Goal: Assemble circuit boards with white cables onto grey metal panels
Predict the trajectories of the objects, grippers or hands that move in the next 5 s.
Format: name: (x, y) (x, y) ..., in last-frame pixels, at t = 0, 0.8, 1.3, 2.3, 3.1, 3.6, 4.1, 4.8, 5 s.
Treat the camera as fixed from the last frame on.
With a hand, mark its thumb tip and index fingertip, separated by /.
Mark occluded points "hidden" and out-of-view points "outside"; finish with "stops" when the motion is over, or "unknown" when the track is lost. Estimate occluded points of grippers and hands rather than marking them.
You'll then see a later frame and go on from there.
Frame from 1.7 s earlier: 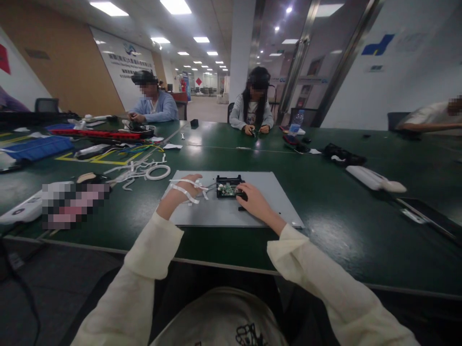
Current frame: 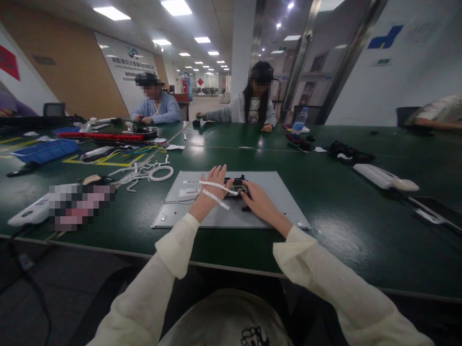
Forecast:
white tape strip: (217, 185) (234, 180) (247, 179) (247, 181) (245, 181) stops
white tape strip: (215, 198) (226, 194) (220, 190) (229, 189) (229, 190) (230, 190) (229, 189) (228, 194) (227, 193)
left hand: (230, 181)/(225, 168) (232, 176)/(234, 165) (225, 171)/(226, 163) (236, 180)/(239, 179) (236, 181)/(240, 179) (236, 181)/(240, 178) (237, 181)/(241, 178) (245, 188)/(244, 184) (243, 180)/(243, 175)
right hand: (243, 192)/(241, 183) (250, 182)/(251, 191) (252, 185)/(249, 188) (253, 188)/(250, 192) (251, 188)/(253, 190) (255, 191)/(256, 194) (252, 184)/(248, 185) (252, 188)/(244, 182) (254, 180)/(248, 179)

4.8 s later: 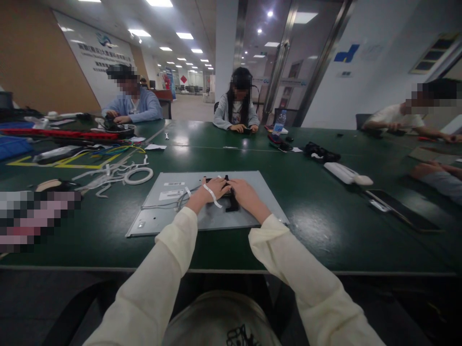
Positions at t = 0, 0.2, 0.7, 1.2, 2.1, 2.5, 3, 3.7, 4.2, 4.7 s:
grey metal panel: (209, 202) (209, 202) (209, 202) (209, 202) (209, 202) (209, 202) (209, 202) (209, 202) (211, 201) (218, 194)
white tape strip: (212, 194) (211, 193) (209, 187) (235, 190) (233, 200) (233, 200) (233, 200) (232, 201) hidden hidden
white tape strip: (188, 192) (188, 192) (188, 192) (188, 192) (188, 192) (188, 192) (188, 192) (188, 192) (186, 190) (193, 180)
left hand: (229, 187)/(229, 184) (227, 180)/(227, 175) (210, 167)/(206, 156) (238, 185)/(234, 195) (230, 198)/(226, 201) (228, 198)/(225, 201) (228, 199)/(225, 202) (225, 201)/(219, 201) (210, 191)/(208, 193) (208, 187)/(206, 191)
right hand: (236, 188)/(228, 182) (237, 179)/(232, 179) (218, 186)/(221, 197) (238, 187)/(245, 199) (236, 197)/(247, 207) (238, 199)/(243, 206) (237, 198)/(244, 205) (242, 199)/(252, 203) (221, 232)/(214, 202) (220, 218)/(215, 203)

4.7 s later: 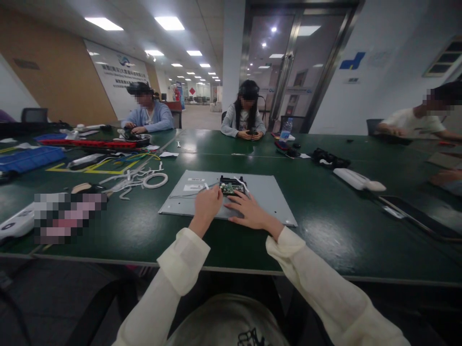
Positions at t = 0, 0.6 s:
grey metal panel: (228, 198) (278, 187)
circuit board in black bracket: (233, 188) (275, 179)
white tape strip: (239, 182) (283, 176)
white tape strip: (205, 185) (256, 169)
right hand: (231, 220)/(225, 206) (257, 191)/(261, 184)

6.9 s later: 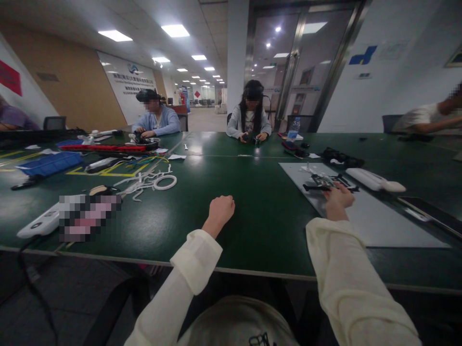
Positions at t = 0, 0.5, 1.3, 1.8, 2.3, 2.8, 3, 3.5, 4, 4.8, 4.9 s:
circuit board in black bracket: (327, 182) (324, 167) (255, 184) (247, 200) stops
white tape strip: (340, 178) (317, 176) (265, 173) (251, 190) stops
white tape strip: hidden hidden (327, 198) (327, 198) (327, 198) (294, 178) (277, 168) (224, 204) (228, 208) stops
left hand: (234, 202)/(232, 208) (234, 202)/(232, 207) (231, 190)/(231, 191) (239, 199)/(238, 189) (243, 206)/(242, 197) (242, 207)/(242, 197) (242, 206)/(242, 197) (238, 210)/(240, 198) (236, 211)/(241, 198) (242, 207)/(242, 197) (242, 207)/(241, 197)
right hand: (329, 189)/(333, 183) (328, 177)/(336, 170) (266, 186)/(264, 179) (252, 196)/(254, 182) (331, 187)/(342, 189) unknown

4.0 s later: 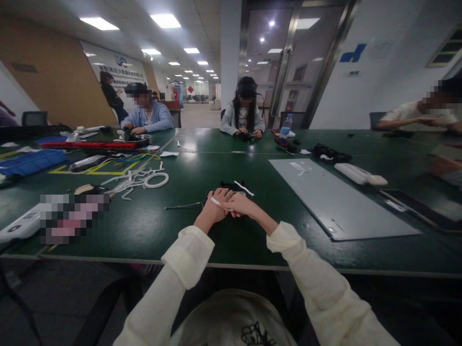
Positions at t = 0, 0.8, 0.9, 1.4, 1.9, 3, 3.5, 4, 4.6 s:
grey metal panel: (330, 195) (330, 195) (330, 195) (330, 195) (330, 195) (330, 195) (331, 195) (325, 196) (312, 195)
white tape strip: (243, 188) (243, 188) (243, 188) (243, 188) (243, 188) (243, 188) (243, 188) (242, 188) (238, 176)
white tape strip: (219, 204) (220, 205) (221, 204) (221, 204) (220, 204) (216, 208) (215, 207) (214, 206) (210, 202)
white tape strip: (304, 171) (304, 171) (303, 170) (298, 165) (222, 185) (220, 203) (219, 203) (218, 203) (215, 198)
left hand: (229, 207)/(234, 193) (234, 203)/(234, 193) (234, 203)/(234, 192) (234, 203)/(233, 192) (233, 203)/(233, 195) (232, 204)/(233, 194) (234, 203)/(232, 192) (234, 205)/(230, 194) (233, 197)/(227, 187)

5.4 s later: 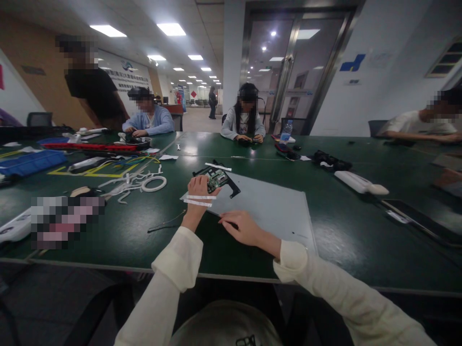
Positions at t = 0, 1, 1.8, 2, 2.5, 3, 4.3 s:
grey metal panel: (256, 209) (225, 210) stops
circuit board in black bracket: (217, 180) (233, 203) (231, 201) (231, 200) (231, 200) (231, 200) (223, 200)
white tape strip: (218, 167) (242, 195) (241, 193) (240, 193) (240, 193) (240, 191) (234, 193)
white tape strip: (198, 203) (210, 209) (202, 205) (189, 201) (197, 206) (202, 207) hidden
white tape strip: (201, 197) (215, 206) (205, 201) (195, 197) (202, 202) (206, 204) hidden
left hand: (218, 187)/(209, 182) (234, 212)/(228, 201) (225, 205)/(223, 190) (211, 194)/(208, 183) (221, 203)/(217, 187) (223, 209)/(225, 196) unknown
right hand: (225, 224)/(219, 226) (217, 250)/(212, 252) (214, 242)/(204, 238) (213, 238)/(202, 231) (221, 216)/(215, 211) (247, 195)/(246, 189) (273, 251)/(225, 201)

